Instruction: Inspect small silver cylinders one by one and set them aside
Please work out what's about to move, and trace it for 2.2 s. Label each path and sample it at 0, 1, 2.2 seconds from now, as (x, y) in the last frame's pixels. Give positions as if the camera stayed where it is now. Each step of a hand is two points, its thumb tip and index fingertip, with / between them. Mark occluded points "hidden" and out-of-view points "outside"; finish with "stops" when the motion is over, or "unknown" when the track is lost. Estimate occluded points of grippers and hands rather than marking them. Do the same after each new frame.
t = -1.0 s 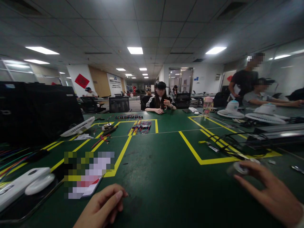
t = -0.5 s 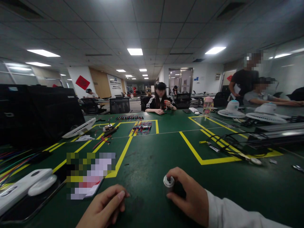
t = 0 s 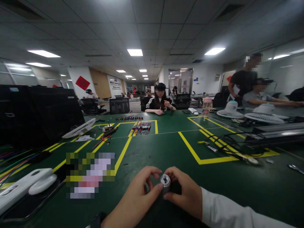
tiny metal nut: (165, 179) hidden (158, 188)
left hand: (161, 183)/(163, 175) (159, 189)/(163, 185) (120, 187)/(124, 188)
right hand: (167, 198)/(164, 178) (171, 195)/(166, 179) (233, 176)/(233, 161)

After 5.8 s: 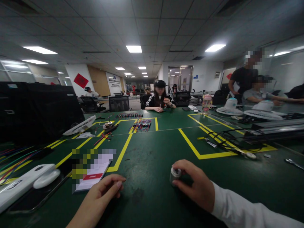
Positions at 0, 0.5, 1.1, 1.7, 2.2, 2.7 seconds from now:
small silver cylinder: (175, 175) (167, 176) (168, 176) (174, 173) (227, 170) (280, 166)
tiny metal nut: hidden (167, 171) hidden hidden (158, 183) (158, 183)
left hand: (122, 181)/(126, 182) (146, 178)/(150, 175) (164, 164)/(166, 165) (154, 178)/(158, 169) (120, 184)/(124, 184) (124, 182)/(127, 183)
right hand: (179, 182)/(175, 169) (170, 187)/(167, 167) (169, 188)/(167, 170) (176, 182)/(174, 168) unknown

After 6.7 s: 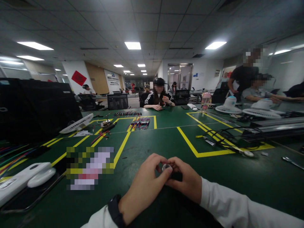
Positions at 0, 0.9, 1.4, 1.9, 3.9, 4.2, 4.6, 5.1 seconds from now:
small silver cylinder: (167, 170) (169, 172) (218, 171) (275, 169) hidden (256, 157) (164, 170) (164, 171)
left hand: (170, 169)/(172, 168) (156, 178)/(160, 165) (111, 178)/(111, 178) (114, 177)/(114, 176) (113, 179)/(114, 175) (114, 177)/(115, 175) (113, 178)/(115, 176) (166, 171)/(166, 165)

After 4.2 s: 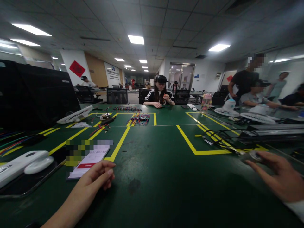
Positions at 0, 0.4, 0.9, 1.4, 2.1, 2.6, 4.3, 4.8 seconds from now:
small silver cylinder: (251, 158) (165, 164) (165, 164) (167, 166) (241, 160) (268, 167) (268, 167) hidden
tiny metal nut: hidden hidden hidden (157, 155) (157, 171) stops
left hand: (114, 168)/(115, 166) (113, 169)/(114, 167) (166, 165)/(166, 160) (158, 159)/(159, 158) (116, 171)/(119, 167) (114, 169)/(115, 168) stops
right hand: (239, 164)/(243, 153) (166, 173)/(165, 159) (165, 175)/(165, 156) (167, 177)/(166, 156) (237, 164)/(243, 154) (209, 174)/(204, 162) unknown

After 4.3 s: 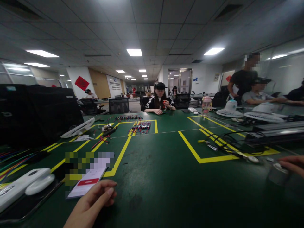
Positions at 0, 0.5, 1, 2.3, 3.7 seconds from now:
small silver cylinder: (278, 174) hidden hidden (168, 178) (277, 173)
left hand: (113, 187)/(115, 184) (114, 186)/(115, 184) (115, 187)/(117, 185) (159, 183)/(163, 181) (116, 185)/(119, 186)

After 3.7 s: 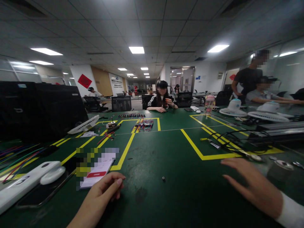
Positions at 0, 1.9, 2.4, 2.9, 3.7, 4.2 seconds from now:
small silver cylinder: (280, 170) (280, 170) hidden hidden (170, 176) (171, 175)
tiny metal nut: (163, 179) hidden hidden hidden (171, 171) hidden
left hand: (124, 178)/(125, 179) (123, 179)/(125, 180) (122, 179)/(124, 180) (124, 179)/(125, 179) (135, 180)/(137, 180) (172, 170)/(174, 171)

